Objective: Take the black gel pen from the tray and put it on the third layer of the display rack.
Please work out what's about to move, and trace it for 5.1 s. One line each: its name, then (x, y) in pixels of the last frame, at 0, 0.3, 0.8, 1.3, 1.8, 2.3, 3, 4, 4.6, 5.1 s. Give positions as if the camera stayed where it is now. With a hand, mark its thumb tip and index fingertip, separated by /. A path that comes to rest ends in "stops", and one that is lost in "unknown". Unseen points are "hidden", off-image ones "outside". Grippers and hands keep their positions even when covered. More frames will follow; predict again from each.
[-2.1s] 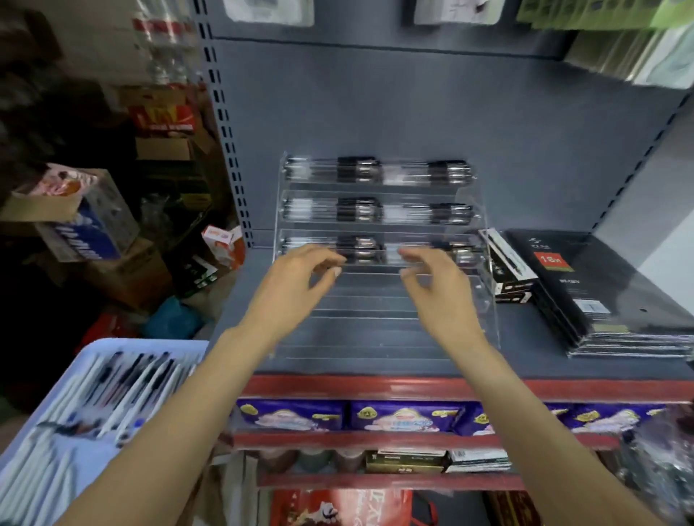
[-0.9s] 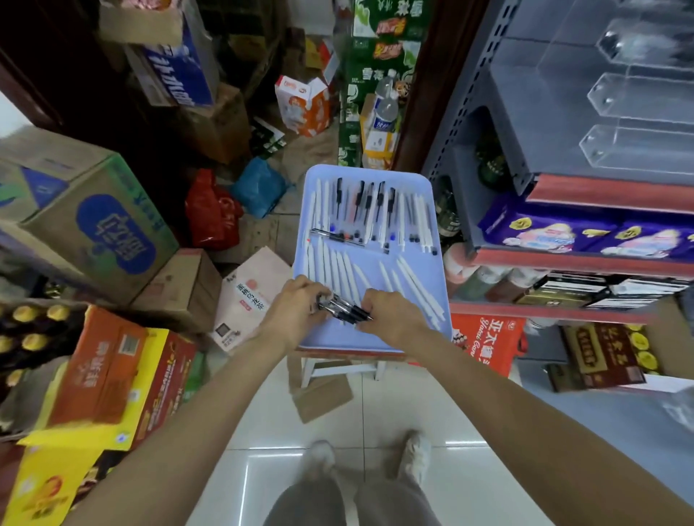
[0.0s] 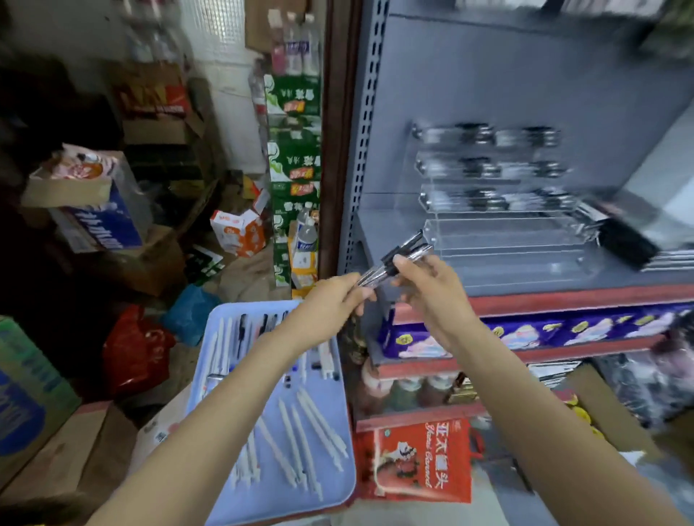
black gel pen: (397, 266) (485, 223) (476, 221) (464, 231) (482, 227) (482, 227) hidden hidden hidden hidden
black gel pen: (394, 261) (467, 212) (454, 187) (451, 188) (490, 198) (479, 226) (490, 224) hidden hidden hidden
black gel pen: (391, 257) (467, 208) (458, 182) (455, 182) (493, 193) (467, 190) (489, 199) (477, 229) hidden hidden
left hand: (369, 287)/(367, 304) (439, 233)/(439, 246) (437, 208)/(438, 215) (428, 208)/(425, 213) (458, 210)/(449, 222) (443, 208)/(440, 193) (446, 214)/(448, 187) (445, 228)/(431, 197) (345, 275)/(354, 271) (235, 353)/(236, 338)
right hand: (392, 260)/(398, 261) (512, 210)/(511, 211) (498, 216)/(496, 214) (490, 231)/(488, 230) (506, 197)/(511, 191) (508, 220)/(508, 218) (502, 196)/(496, 184) (497, 230)/(494, 229) (372, 261)/(361, 257) (295, 336)/(297, 338)

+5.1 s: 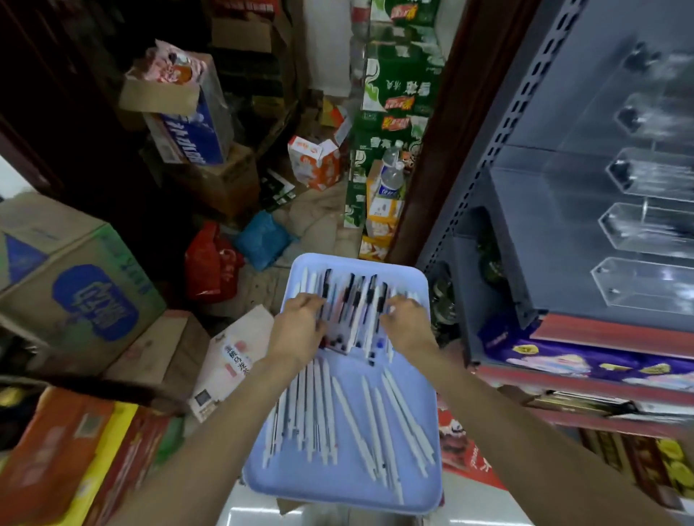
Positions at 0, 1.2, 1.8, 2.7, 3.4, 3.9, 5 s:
black gel pen: hidden (480, 237) outside outside hidden hidden hidden
black gel pen: hidden (428, 235) (677, 212) outside outside (670, 232) hidden
black gel pen: hidden hidden hidden hidden hidden (511, 324) (362, 301)
black gel pen: hidden hidden hidden hidden hidden (501, 320) (347, 296)
left hand: (318, 317)/(320, 299) (436, 249)/(427, 261) (662, 212)/(675, 222) outside (665, 209)/(660, 160) (656, 214)/(653, 170) (330, 311)/(334, 319)
right hand: (385, 312)/(387, 314) (463, 242)/(470, 240) outside outside outside outside (358, 304)/(367, 295)

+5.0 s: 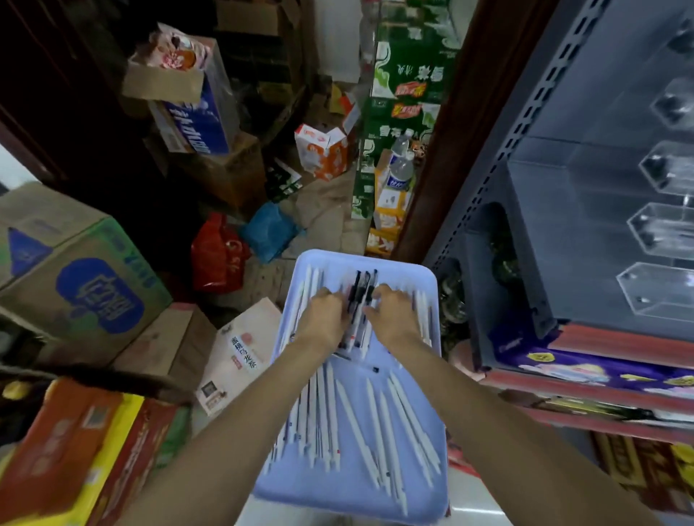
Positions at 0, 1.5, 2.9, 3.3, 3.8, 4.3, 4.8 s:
black gel pen: (368, 302) (388, 275) outside outside hidden hidden hidden
black gel pen: (360, 304) (383, 272) outside outside outside outside outside
black gel pen: (352, 297) (375, 272) outside outside outside outside outside
left hand: (335, 312)/(339, 320) (384, 295)/(380, 298) outside outside outside outside outside
right hand: (364, 304)/(373, 295) (380, 281)/(389, 284) outside outside outside outside outside

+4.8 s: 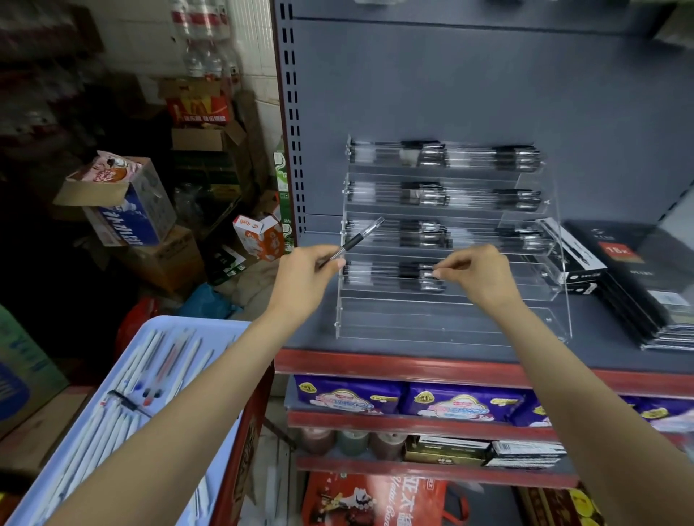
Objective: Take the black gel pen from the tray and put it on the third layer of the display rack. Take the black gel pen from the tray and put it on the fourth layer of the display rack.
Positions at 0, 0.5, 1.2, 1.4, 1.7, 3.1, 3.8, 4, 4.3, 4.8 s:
black gel pen: (350, 243) (379, 257) (393, 270) (391, 271) hidden hidden hidden hidden hidden hidden
black gel pen: (130, 403) (130, 403) (130, 403) (130, 403) (130, 403) (145, 382) (186, 359) (199, 353) (222, 350) (180, 352)
frosted translucent pen: hidden hidden hidden hidden hidden hidden hidden hidden (202, 380) (171, 362)
left hand: (343, 257)/(347, 255) (368, 263)/(375, 248) (346, 269)/(341, 236) (345, 270)/(339, 238) (322, 284)/(326, 268) (140, 384)/(150, 381) (181, 372)/(189, 360) (192, 364)/(197, 365) (209, 372)/(213, 368) (193, 363)/(184, 374)
right hand: (435, 270)/(434, 271) (413, 247)/(407, 235) (432, 269)/(429, 267) (425, 273)/(421, 273) (373, 277)/(363, 272) (236, 385)/(244, 376) (236, 378)/(251, 379) (232, 379)/(238, 385) (240, 386)/(230, 399) (212, 372)/(210, 372)

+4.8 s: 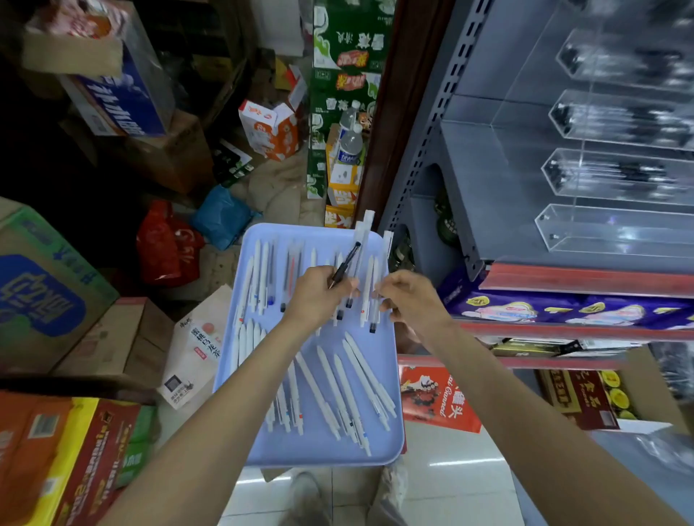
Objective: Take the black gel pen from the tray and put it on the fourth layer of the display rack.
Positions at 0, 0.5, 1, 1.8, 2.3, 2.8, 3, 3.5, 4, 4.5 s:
black gel pen: (344, 267) (461, 210) outside outside outside outside outside outside outside outside
frosted translucent pen: (381, 280) (595, 204) outside outside outside outside outside outside hidden hidden
frosted translucent pen: (359, 249) (489, 166) outside outside outside outside outside outside outside outside
frosted translucent pen: (352, 254) (463, 164) outside outside outside outside outside outside outside outside
left hand: (355, 278)/(355, 291) (450, 215)/(448, 234) outside outside outside outside outside outside outside outside
right hand: (378, 287)/(379, 288) (506, 197)/(512, 197) outside outside outside outside outside outside outside outside

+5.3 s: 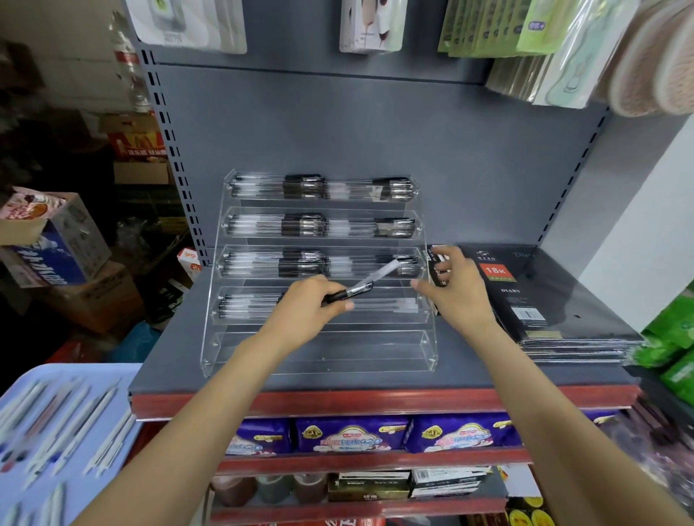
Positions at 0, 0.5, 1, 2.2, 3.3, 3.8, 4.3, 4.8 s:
black gel pen: (347, 293) (348, 288) (354, 291) (393, 305) hidden hidden hidden hidden
frosted translucent pen: (374, 277) (378, 291) (388, 303) hidden hidden hidden hidden hidden
left hand: (354, 301)/(341, 308) (360, 304)/(345, 302) (356, 299)/(352, 301) (372, 292)/(382, 290) (89, 359)/(89, 363) outside outside (12, 418)/(18, 412)
right hand: (412, 277)/(429, 247) (410, 284)/(408, 279) (419, 289)/(429, 270) (418, 296)/(423, 287) (106, 360)/(100, 346) outside (22, 431)/(44, 419) (24, 423)/(40, 435)

